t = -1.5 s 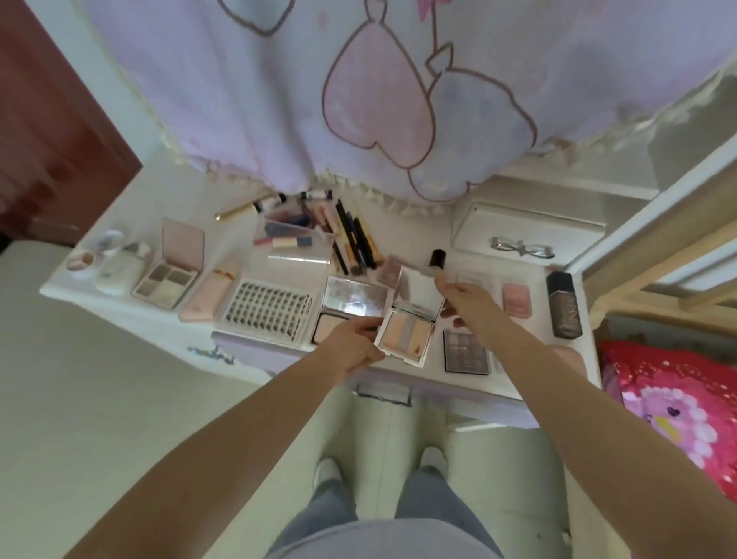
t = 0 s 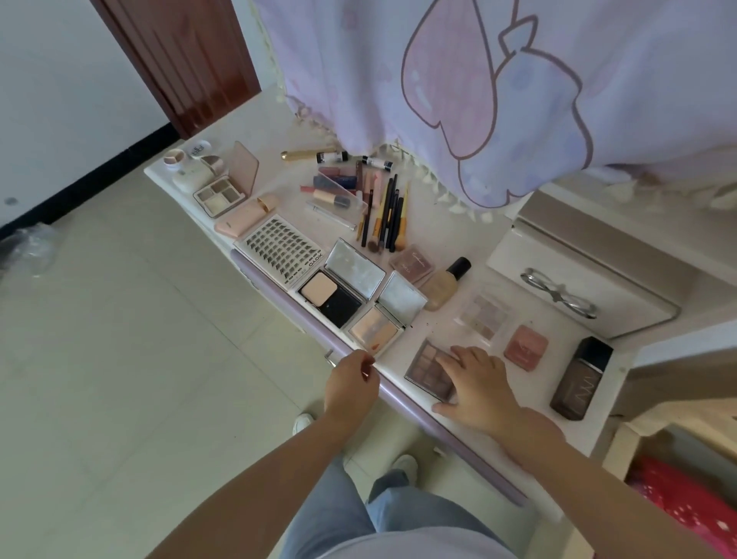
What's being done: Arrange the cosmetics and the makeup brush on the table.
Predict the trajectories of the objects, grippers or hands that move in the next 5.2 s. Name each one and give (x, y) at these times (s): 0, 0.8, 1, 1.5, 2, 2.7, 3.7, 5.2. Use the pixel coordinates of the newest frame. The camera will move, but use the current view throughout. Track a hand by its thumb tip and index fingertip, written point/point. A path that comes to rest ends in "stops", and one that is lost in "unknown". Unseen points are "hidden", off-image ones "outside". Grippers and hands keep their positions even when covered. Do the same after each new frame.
brown nine-pan eyeshadow palette: (433, 370) (570, 232) outside outside (514, 279) (413, 380) (423, 379) (423, 379)
small clear case of white powder: (477, 396) (477, 396) (477, 396) (477, 396) (477, 396) (477, 396) (468, 396) (412, 124)
left hand: (368, 366)/(376, 361) (504, 253)/(504, 213) (579, 129)/(616, 89) (655, 1)/outside (448, 257)/(475, 249) (389, 383)/(386, 379) (419, 386)/(420, 374) (372, 139)/(390, 124)
right hand: (433, 400)/(440, 354) (527, 266)/(535, 220) (632, 149)/(629, 102) outside (602, 190)/(556, 220) (459, 325)/(450, 329) (469, 410)/(465, 379) (407, 131)/(405, 131)

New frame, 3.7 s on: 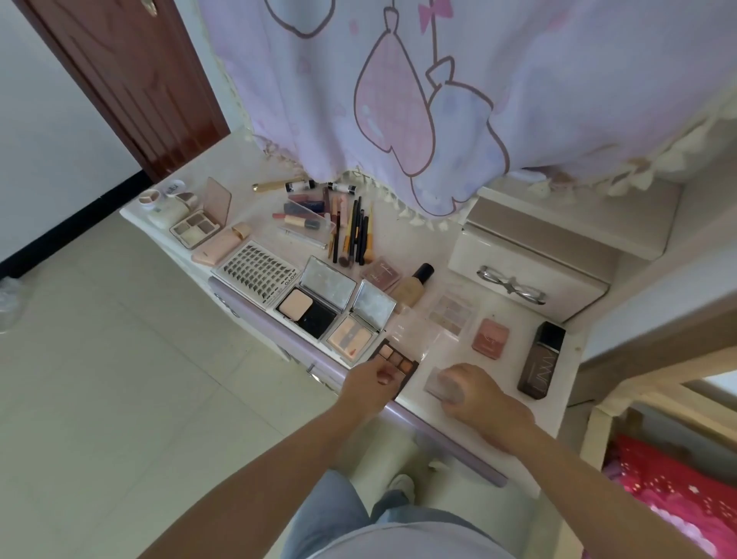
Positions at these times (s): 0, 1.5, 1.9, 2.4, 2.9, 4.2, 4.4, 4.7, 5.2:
small clear case of white powder: (441, 386) (347, 136) (312, 156) (386, 232) (430, 406) stops
rounded pink powder compact: (504, 422) (504, 422) (504, 422) (504, 422) (504, 422) (499, 425) (491, 383) (431, 261) (295, 69)
left hand: (394, 380)/(395, 371) (320, 155)/(332, 141) (311, 157)/(317, 160) (355, 247)/(362, 232) (412, 412)/(411, 405) (448, 409)/(450, 402) (454, 380)/(451, 360) (399, 242)/(423, 246) (268, 48)/(306, 73)
right hand: (443, 399)/(437, 372) (344, 145)/(345, 146) (312, 141)/(339, 169) (420, 188)/(417, 211) (455, 368)/(455, 383) (491, 450)/(495, 399) (476, 406)/(482, 363) (441, 295)/(429, 242) (339, 106)/(302, 61)

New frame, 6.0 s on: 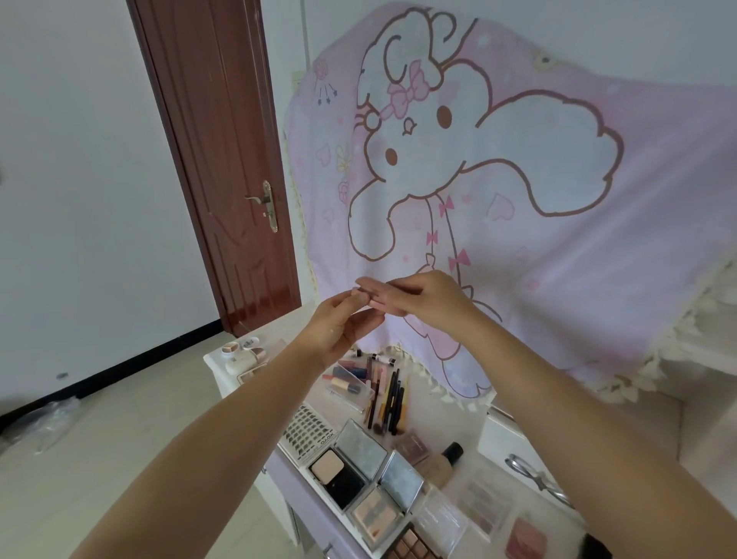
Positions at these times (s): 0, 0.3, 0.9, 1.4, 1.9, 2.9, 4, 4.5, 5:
rounded pink powder compact: (378, 299) (377, 310) (450, 471) outside outside outside stops
dark brown rectangular bottle: outside outside outside outside outside outside (607, 414) (566, 397) (582, 471)
black square bottle cap: (594, 547) (594, 547) (594, 547) (594, 547) (594, 547) (597, 555) (674, 430) outside (688, 489)
left hand: (366, 294)/(385, 296) (353, 305)/(378, 307) (414, 464)/(431, 467) outside outside outside (610, 462)/(599, 437) (568, 428)/(556, 416) (575, 493)/(581, 482)
right hand: (370, 279)/(377, 302) (384, 267)/(401, 309) (492, 432)/(481, 448) outside outside outside (638, 414)/(655, 431) outside (672, 483)/(681, 497)

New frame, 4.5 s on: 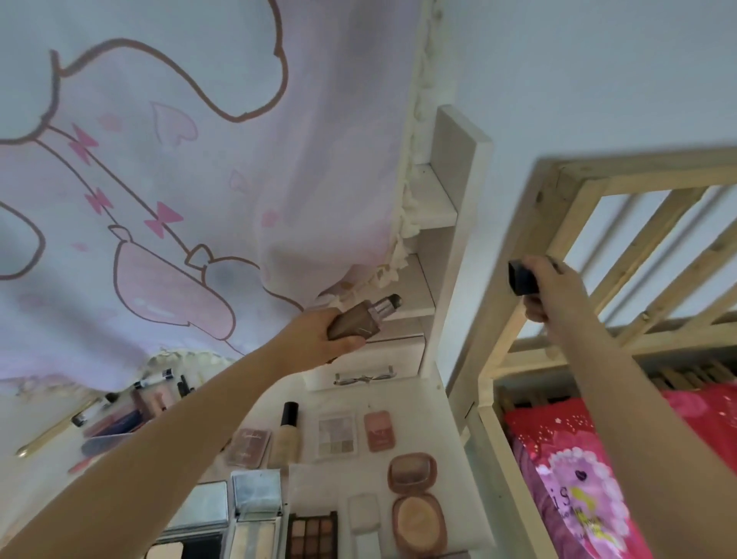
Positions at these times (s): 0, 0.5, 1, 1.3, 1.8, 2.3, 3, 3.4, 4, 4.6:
dark brown rectangular bottle: (357, 322) (390, 361) (409, 387) stops
black square bottle cap: (524, 277) (452, 327) (439, 362) (426, 368) (417, 372) stops
small pink blush case: (379, 430) (379, 430) (379, 430) (379, 430) (379, 430) (379, 430) (362, 426) (347, 365) (337, 255) (332, 259)
left hand: (367, 338)/(354, 332) (392, 376)/(390, 363) (413, 403)/(413, 391) (417, 402)/(412, 391) (417, 390)/(411, 392) (358, 413)/(358, 399) (311, 432)/(309, 416) (336, 353)/(345, 343) (332, 274)/(347, 240) (324, 283)/(331, 246)
right hand: (518, 255)/(521, 268) (441, 326)/(448, 331) (432, 371)/(436, 360) (420, 378)/(421, 363) (418, 379)/(413, 365) (426, 392)/(424, 352) (361, 449)/(358, 424) (347, 393)/(334, 352) (345, 283)/(339, 251) (350, 226)/(340, 240)

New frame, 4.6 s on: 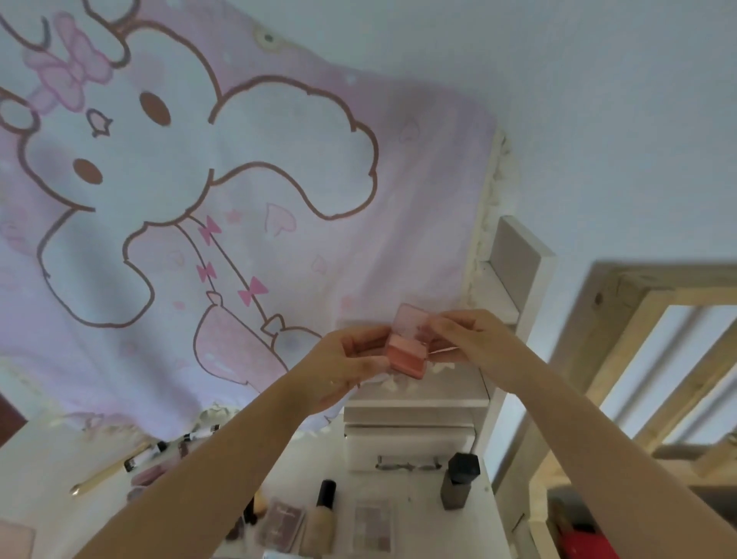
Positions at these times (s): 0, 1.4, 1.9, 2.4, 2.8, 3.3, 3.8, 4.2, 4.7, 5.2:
small pink blush case: (407, 352) (423, 527) (426, 529) (423, 534) stops
white pastel eyeshadow palette: (372, 527) (372, 527) (372, 527) (367, 531) (365, 492) (369, 443) (374, 471) (363, 490) (373, 531) (372, 538)
left hand: (392, 370)/(401, 336) (409, 544)/(408, 538) (406, 540)/(401, 525) (317, 512)/(317, 499) (331, 517)/(318, 468) (352, 473)/(360, 418) (351, 498)/(365, 440) (337, 521)/(344, 461) (358, 554)/(350, 522) (344, 523)/(337, 514)
right hand: (421, 320)/(411, 332) (481, 558)/(465, 526) outside/(465, 526) (376, 557)/(364, 512) (361, 520)/(354, 481) (368, 466)/(358, 419) (386, 447)/(370, 448) (392, 422)/(398, 435) (406, 485)/(395, 488) (384, 478)/(402, 487)

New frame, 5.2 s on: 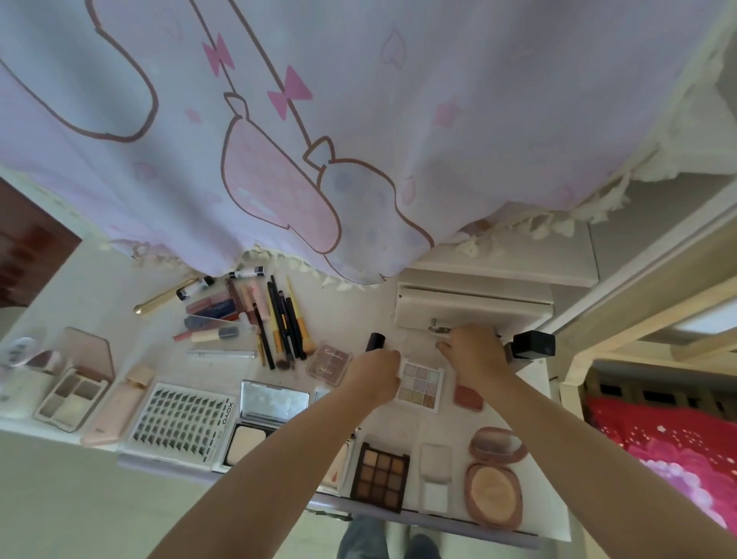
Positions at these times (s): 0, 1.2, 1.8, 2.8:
beige foundation bottle with black cap: (372, 353) (364, 269) (223, 158) (197, 163)
left hand: (393, 370)/(385, 361) (360, 305)/(347, 259) (214, 127)/(238, 148) (226, 179)/(229, 127)
right hand: (438, 338)/(455, 347) (388, 213)/(402, 250) (303, 64)/(287, 127) (258, 172)/(222, 133)

